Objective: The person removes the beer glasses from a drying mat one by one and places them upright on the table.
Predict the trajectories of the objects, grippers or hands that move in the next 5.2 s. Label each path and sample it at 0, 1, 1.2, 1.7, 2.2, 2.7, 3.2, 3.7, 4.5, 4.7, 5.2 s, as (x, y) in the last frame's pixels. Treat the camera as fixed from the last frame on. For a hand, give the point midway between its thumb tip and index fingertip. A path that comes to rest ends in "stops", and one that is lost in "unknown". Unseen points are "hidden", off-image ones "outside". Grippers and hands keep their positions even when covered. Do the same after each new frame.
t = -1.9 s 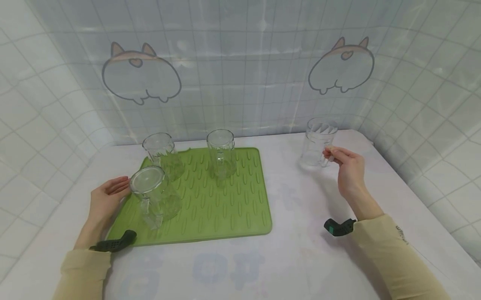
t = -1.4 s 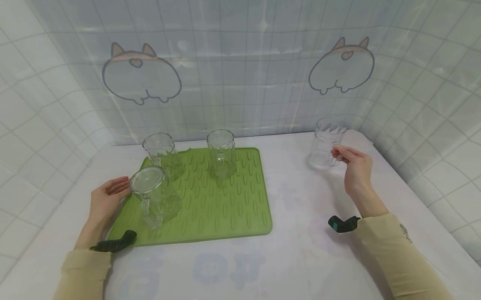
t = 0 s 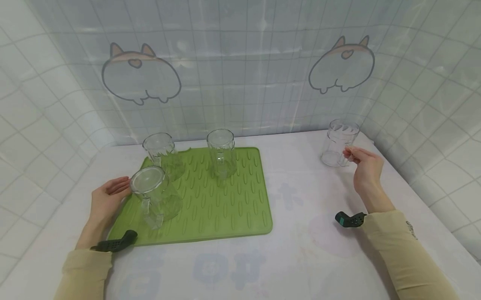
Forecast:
right hand: (345, 145) (346, 146) (347, 147) (348, 146) (356, 145) (362, 141) (333, 142) (303, 148) (260, 152) (249, 153) (230, 157)

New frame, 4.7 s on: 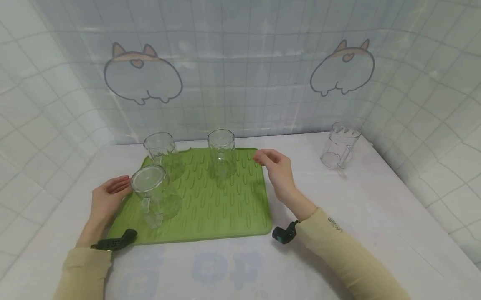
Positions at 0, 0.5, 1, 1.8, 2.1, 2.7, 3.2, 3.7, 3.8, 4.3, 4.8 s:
right hand: (250, 153) (230, 157) (216, 159) (212, 160) stops

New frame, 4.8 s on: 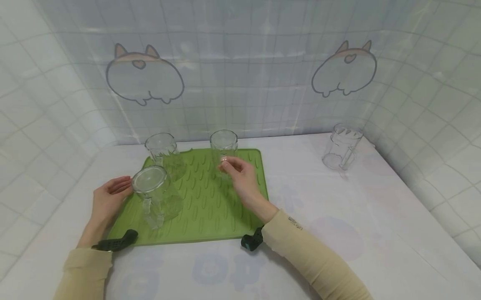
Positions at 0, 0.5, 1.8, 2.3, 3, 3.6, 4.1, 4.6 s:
clear glass beer mug: (224, 152) (223, 152) (238, 157) (245, 160) (253, 161) stops
left hand: (122, 182) (122, 182) (122, 182) (122, 182) (122, 182) (123, 181) (120, 177) (120, 163)
right hand: (213, 163) (214, 162) (228, 169) (235, 172) (244, 177) (244, 179) (242, 182) (241, 183)

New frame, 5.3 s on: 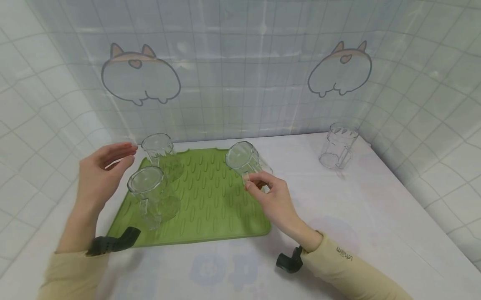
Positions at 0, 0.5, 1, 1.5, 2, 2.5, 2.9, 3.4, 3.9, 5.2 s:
clear glass beer mug: (249, 163) (249, 164) (247, 165) (242, 168) (236, 174) (234, 173) (233, 175) (232, 178) (231, 178) (226, 175)
left hand: (124, 151) (152, 156) (183, 169) (203, 179) (208, 178) (209, 175) (209, 175) (211, 176) (211, 177) (203, 172)
right hand: (238, 184) (238, 184) (237, 187) (233, 192) (226, 199) (223, 199) (221, 202) (222, 208) (221, 209) (220, 205)

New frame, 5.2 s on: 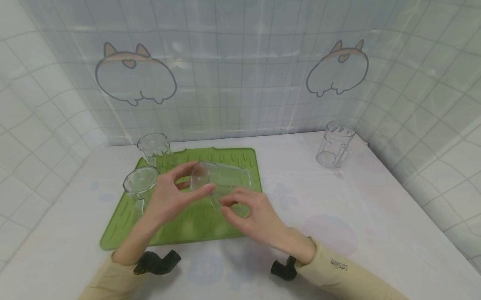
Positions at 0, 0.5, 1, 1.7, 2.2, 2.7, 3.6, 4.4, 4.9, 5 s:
clear glass beer mug: (220, 178) (216, 174) (213, 170) (211, 166) (213, 166) (217, 163) (223, 164) (225, 168) (225, 172) (225, 172)
left hand: (197, 175) (193, 172) (186, 168) (183, 166) (186, 169) (191, 172) (200, 181) (209, 192) (213, 195) (212, 195)
right hand: (214, 210) (222, 197) (230, 189) (231, 195) (233, 191) (240, 182) (246, 172) (239, 180) (235, 188) (234, 188)

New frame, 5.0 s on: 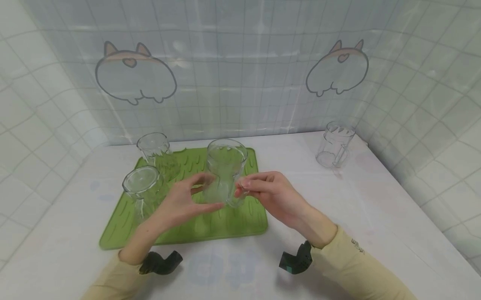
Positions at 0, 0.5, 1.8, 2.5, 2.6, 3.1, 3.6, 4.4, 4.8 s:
clear glass beer mug: (225, 172) (224, 170) (248, 157) (254, 154) (256, 154) (261, 152) (269, 150) (286, 146) (293, 145)
left hand: (212, 194) (210, 191) (95, 143) (111, 173) (112, 175) (115, 179) stops
right hand: (234, 188) (233, 186) (253, 166) (260, 161) (261, 160) (267, 158) (273, 155) (289, 151) (296, 150)

